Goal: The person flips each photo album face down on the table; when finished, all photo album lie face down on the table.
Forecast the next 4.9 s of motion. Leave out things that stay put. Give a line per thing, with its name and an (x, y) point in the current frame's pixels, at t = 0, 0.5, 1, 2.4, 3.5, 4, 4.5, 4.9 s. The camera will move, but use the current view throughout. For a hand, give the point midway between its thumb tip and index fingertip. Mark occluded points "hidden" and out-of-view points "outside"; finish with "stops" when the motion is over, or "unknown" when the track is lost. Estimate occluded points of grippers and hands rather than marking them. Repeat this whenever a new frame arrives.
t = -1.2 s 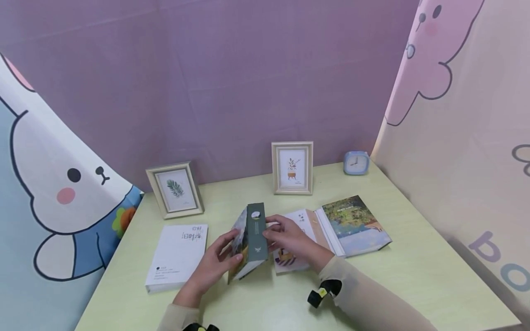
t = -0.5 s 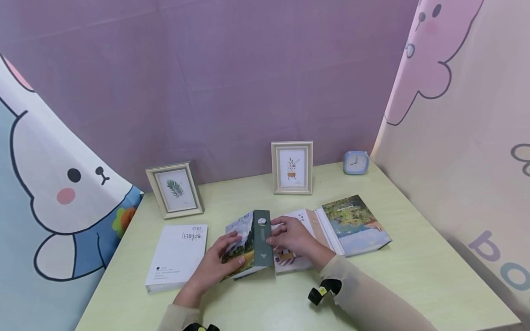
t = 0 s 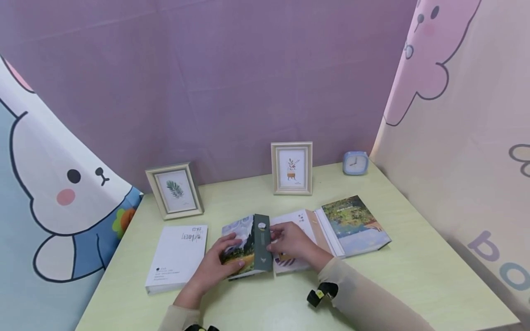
left hand: (241, 252) (240, 253) (239, 253) (193, 241) (154, 245) (154, 249) stops
right hand: (266, 240) (264, 246) (263, 255) (239, 249) (203, 262) (198, 271) (193, 277) (193, 277)

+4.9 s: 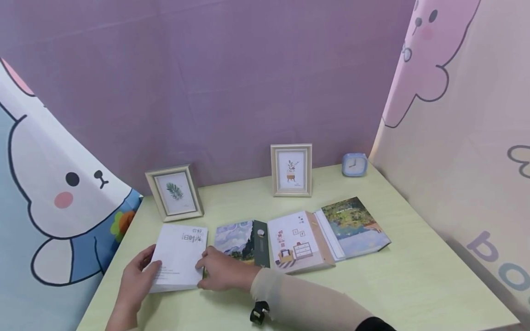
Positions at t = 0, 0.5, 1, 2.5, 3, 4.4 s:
left hand: (153, 252) (154, 248) (152, 245) (176, 253) (176, 256) (175, 263)
right hand: (193, 279) (190, 275) (181, 266) (192, 251) (197, 254) (194, 266)

